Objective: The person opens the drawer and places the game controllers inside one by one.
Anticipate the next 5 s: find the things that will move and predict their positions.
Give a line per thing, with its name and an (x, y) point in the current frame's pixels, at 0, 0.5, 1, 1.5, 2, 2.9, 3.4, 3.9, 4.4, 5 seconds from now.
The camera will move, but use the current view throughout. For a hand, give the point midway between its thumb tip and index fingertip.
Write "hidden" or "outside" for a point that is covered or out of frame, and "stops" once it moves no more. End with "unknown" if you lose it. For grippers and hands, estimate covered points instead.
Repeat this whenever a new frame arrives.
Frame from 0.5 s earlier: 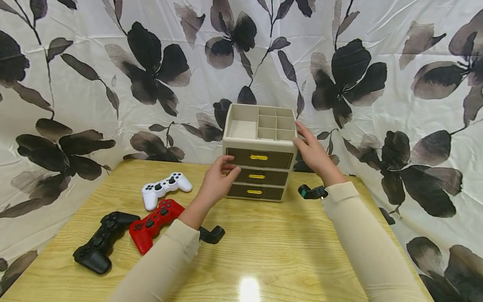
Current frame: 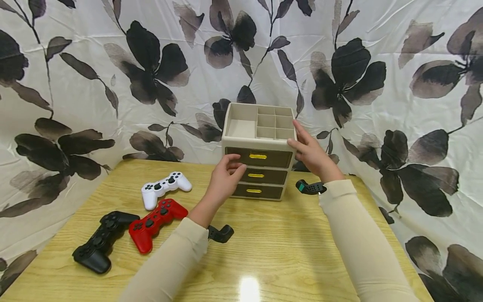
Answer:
translucent gray drawer with yellow handle: (258, 157) (258, 157) (258, 157) (258, 157) (258, 157) (254, 157) (255, 161) (254, 166) (255, 169) (255, 171)
left hand: (237, 161) (241, 156) (240, 153) (244, 150) (246, 149) (245, 151) (245, 155) (244, 161) (245, 164) (245, 167)

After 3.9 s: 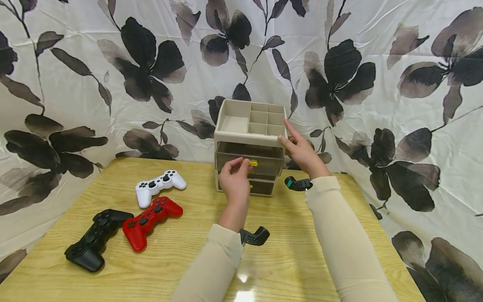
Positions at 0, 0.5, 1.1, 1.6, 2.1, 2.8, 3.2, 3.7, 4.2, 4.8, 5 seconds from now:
left hand: (240, 158) (241, 161) (241, 164) (237, 167) (217, 175) (194, 187) (179, 191) (165, 197) (157, 205) (150, 216) (150, 215)

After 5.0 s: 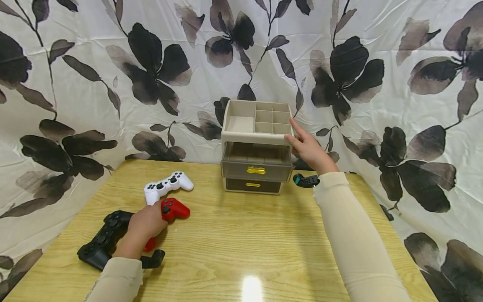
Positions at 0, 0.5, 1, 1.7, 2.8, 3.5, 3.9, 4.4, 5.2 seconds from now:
red game controller: (160, 214) (161, 209) (161, 195) (165, 175) (181, 143) (201, 130) (216, 126) (233, 127) (259, 133)
left hand: (157, 215) (160, 212) (159, 197) (162, 175) (179, 142) (198, 128) (215, 124) (232, 125) (258, 131)

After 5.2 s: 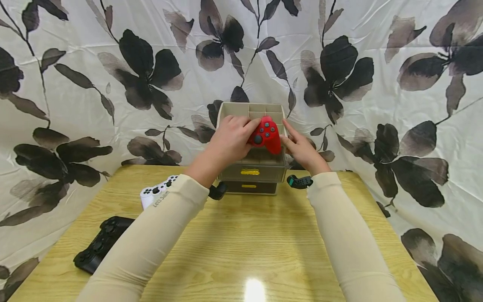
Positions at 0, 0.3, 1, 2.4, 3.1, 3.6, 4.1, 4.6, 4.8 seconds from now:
red game controller: (249, 135) (254, 142) (255, 151) (253, 162) stops
left hand: (249, 132) (253, 139) (252, 151) (251, 164) (250, 162) (249, 157) (244, 153) (235, 151) (232, 152)

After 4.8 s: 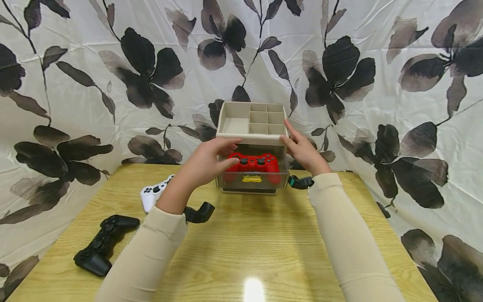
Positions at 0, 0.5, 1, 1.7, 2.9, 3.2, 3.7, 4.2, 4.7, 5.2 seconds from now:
translucent gray drawer with yellow handle: (252, 180) (252, 180) (252, 180) (252, 180) (252, 180) (249, 180) (248, 176) (249, 170) (249, 164) (250, 159)
left hand: (234, 152) (232, 159) (233, 168) (233, 180) (239, 179) (238, 177) (237, 171) (238, 165) (238, 160) (240, 155)
right hand: (276, 128) (275, 127) (275, 128) (275, 128) (275, 128) (275, 129) (275, 129) (272, 137) stops

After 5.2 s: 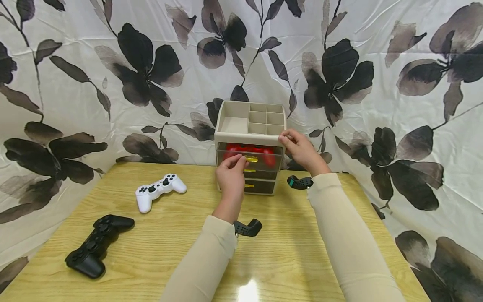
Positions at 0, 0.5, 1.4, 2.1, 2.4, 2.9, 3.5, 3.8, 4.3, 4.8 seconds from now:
left hand: (238, 155) (239, 150) (239, 147) (234, 154) (231, 158) (230, 163) (235, 165) stops

